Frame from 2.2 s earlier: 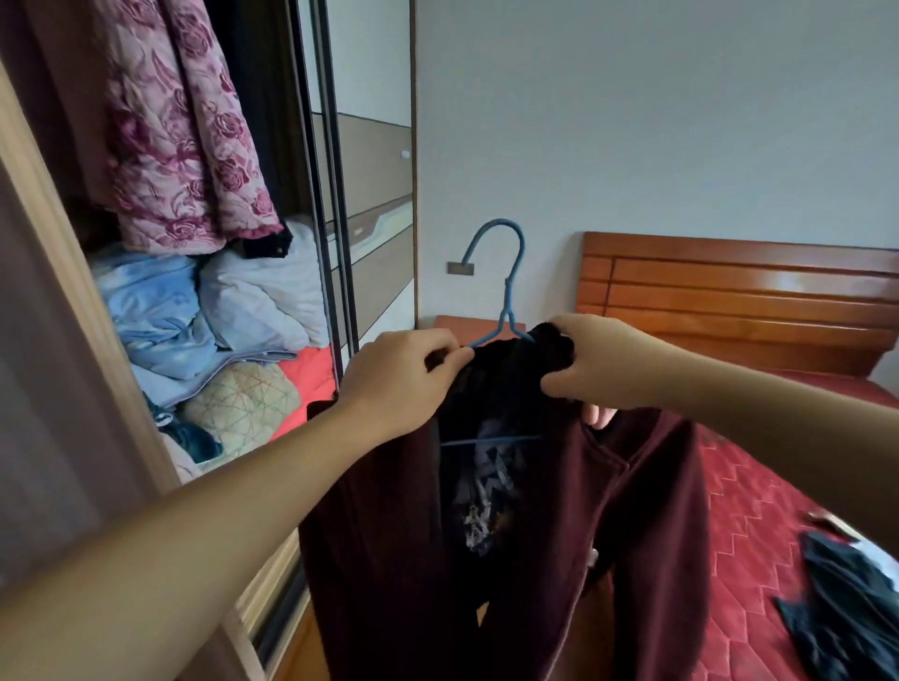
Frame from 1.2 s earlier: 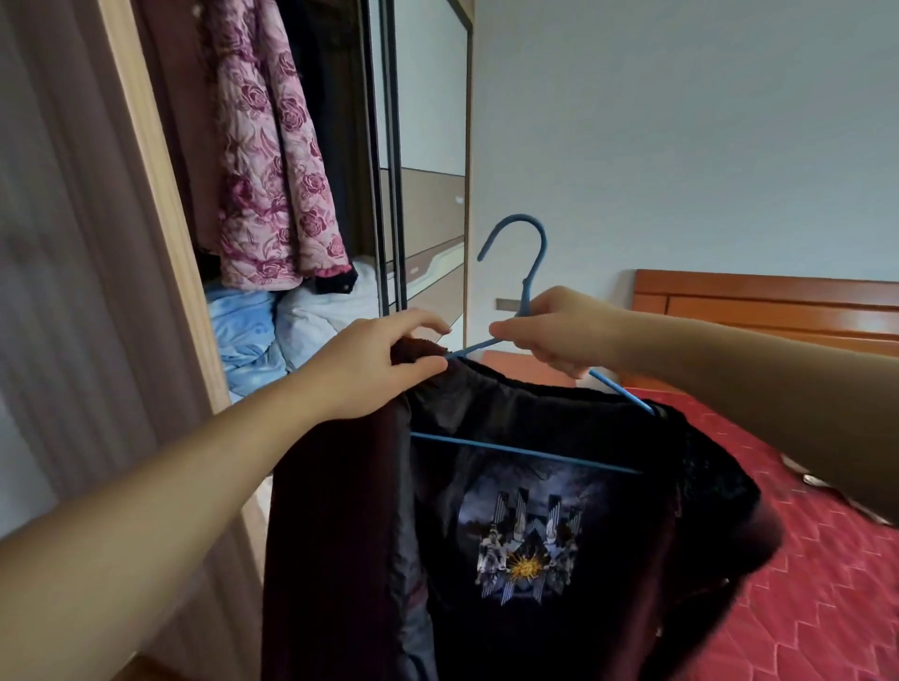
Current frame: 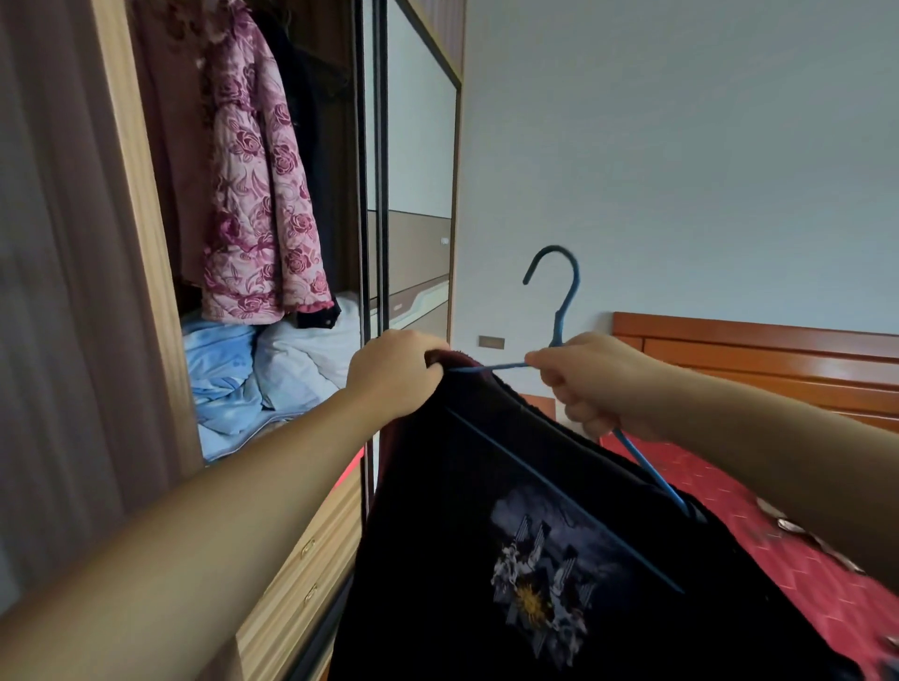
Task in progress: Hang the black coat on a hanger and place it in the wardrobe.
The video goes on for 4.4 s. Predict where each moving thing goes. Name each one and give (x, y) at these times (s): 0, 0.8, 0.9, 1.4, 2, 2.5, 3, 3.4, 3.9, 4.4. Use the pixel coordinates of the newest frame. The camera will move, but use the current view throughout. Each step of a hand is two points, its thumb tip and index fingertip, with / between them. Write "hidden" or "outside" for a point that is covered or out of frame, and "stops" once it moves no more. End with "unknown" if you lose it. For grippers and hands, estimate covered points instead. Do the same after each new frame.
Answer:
black and maroon coat: (534, 569) (574, 572) (577, 574) (571, 540) (584, 472) (513, 314) (406, 262) (399, 214) (358, 187) (253, 136)
blue clothes hanger: (551, 362) (556, 356) (561, 358) (574, 338) (527, 251) (478, 119) (366, 107) (359, 85) (341, 44) outside
left hand: (434, 363)/(460, 351) (530, 347)/(529, 376) (545, 354)/(549, 367) (543, 322)/(557, 334) (545, 323)/(566, 356) (492, 169)/(501, 226) (440, 206)/(419, 180) (444, 212)/(394, 129) (363, 167)/(371, 90) (254, 97)/(264, 12)
right hand: (527, 360)/(550, 377) (557, 370)/(556, 377) (560, 370)/(560, 381) (633, 446)/(668, 492) (588, 303)/(617, 341) (510, 171)/(520, 198) (389, 144)/(391, 159) (363, 111)/(360, 125) (330, 59)/(321, 67) outside

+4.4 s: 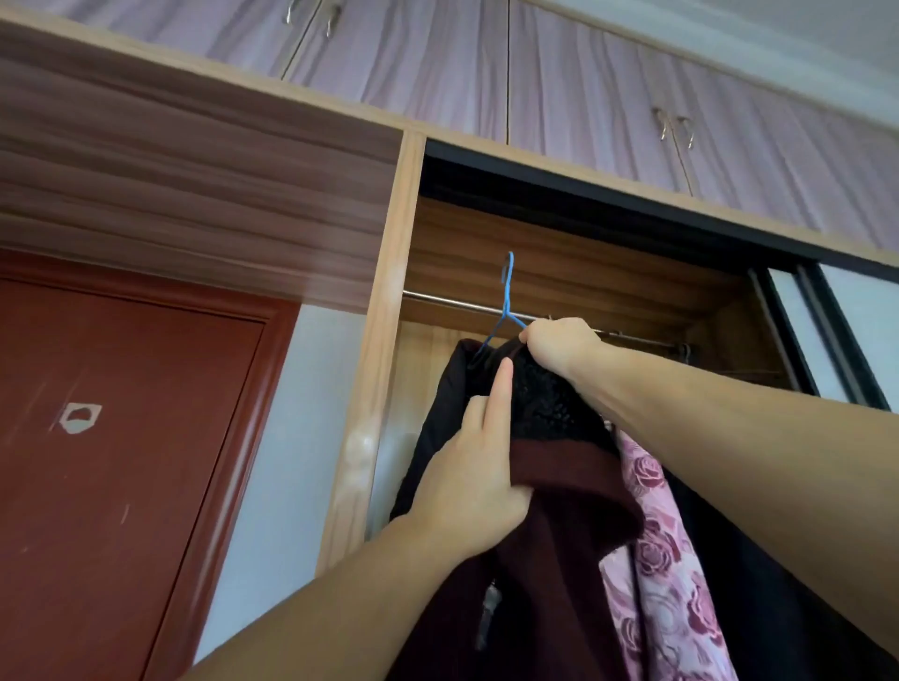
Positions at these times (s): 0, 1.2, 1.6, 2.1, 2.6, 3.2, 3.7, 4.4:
black and maroon coat: (534, 541) (466, 449) (451, 425) (460, 428) (472, 443) (470, 443) (474, 454) (495, 538)
blue clothes hanger: (507, 316) (481, 350) (473, 333) (462, 352) (462, 362) stops
left hand: (529, 475)/(516, 354) (461, 415)/(475, 356) (450, 389)/(468, 338) (452, 397)/(465, 347) (469, 402)/(460, 350) (466, 388)/(454, 363) (480, 405)/(463, 377) (507, 486)/(462, 448)
right hand: (530, 338)/(528, 340) (485, 343)/(482, 353) (478, 334)/(474, 332) (472, 343)/(470, 356) (461, 352)/(471, 359) (461, 344)/(464, 351) (468, 359)/(473, 367) (494, 427)/(524, 397)

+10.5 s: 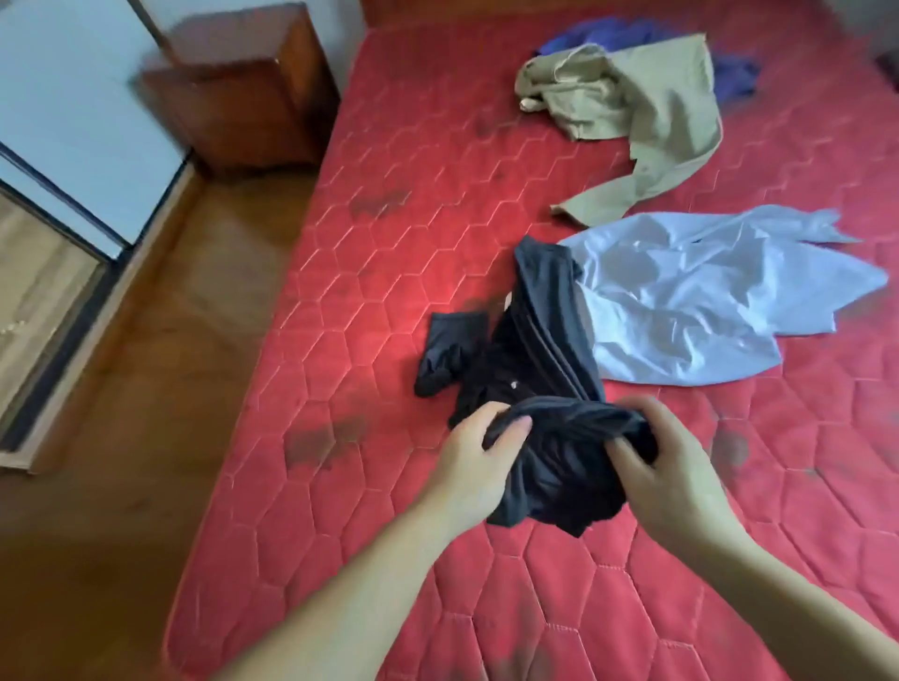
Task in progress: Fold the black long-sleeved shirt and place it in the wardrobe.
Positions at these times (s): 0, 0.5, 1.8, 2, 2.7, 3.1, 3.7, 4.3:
black long-sleeved shirt: (541, 400) (635, 313) (829, 452) (696, 594) (804, 461) (784, 452) (639, 531) (637, 465)

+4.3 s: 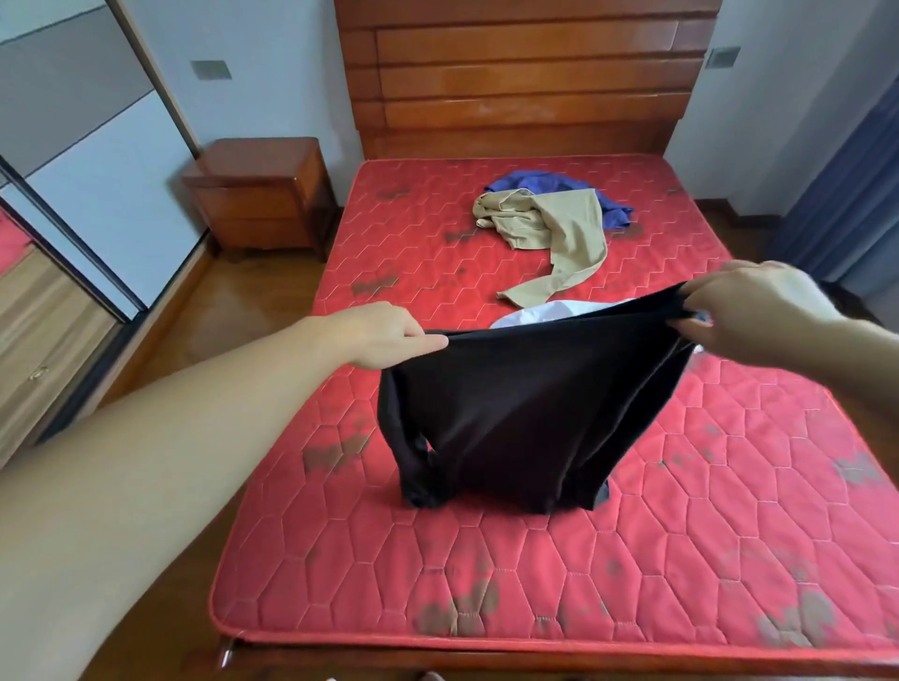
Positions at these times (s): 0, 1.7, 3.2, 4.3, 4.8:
black long-sleeved shirt: (523, 410) (470, 164) (460, 469) (457, 481) (478, 455)
left hand: (447, 333)/(413, 356) (333, 74)/(339, 76) (397, 651)/(400, 636) (390, 523)/(377, 499) (427, 524)/(437, 508)
right hand: (668, 314)/(682, 324) (636, 78)/(628, 86) (538, 650)/(535, 629) (404, 586)/(404, 590) (416, 477)/(430, 457)

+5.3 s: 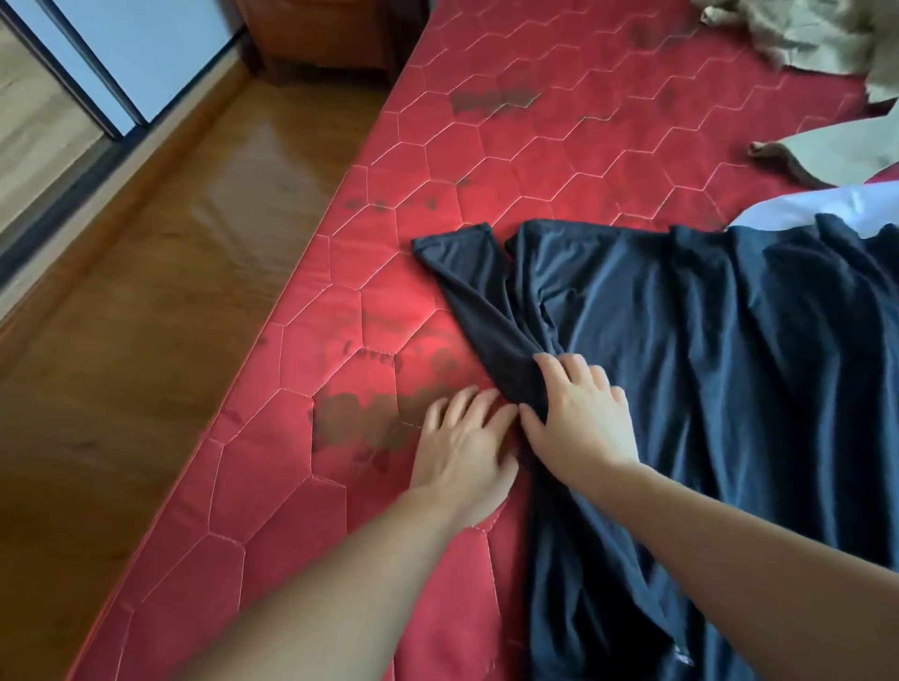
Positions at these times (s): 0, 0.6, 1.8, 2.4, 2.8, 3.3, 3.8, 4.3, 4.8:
black long-sleeved shirt: (709, 449) (669, 363) (659, 370) (646, 365) (633, 353) (628, 349) (669, 376) (727, 518) (740, 572)
left hand: (511, 448)/(514, 411) (483, 319)/(468, 286) (487, 314)/(474, 281) (486, 314)/(474, 279) (486, 319)/(474, 283) (485, 320)/(473, 285) (486, 315)/(477, 280) (553, 505)/(519, 516) (472, 516)/(469, 474)
right hand: (521, 401)/(539, 355) (582, 248)/(554, 252) (554, 251)/(573, 257) (543, 238)/(559, 252) (526, 214)/(526, 216) (532, 186)/(539, 203) (538, 347)/(553, 308) (581, 513)/(601, 516) (598, 602)/(602, 632)

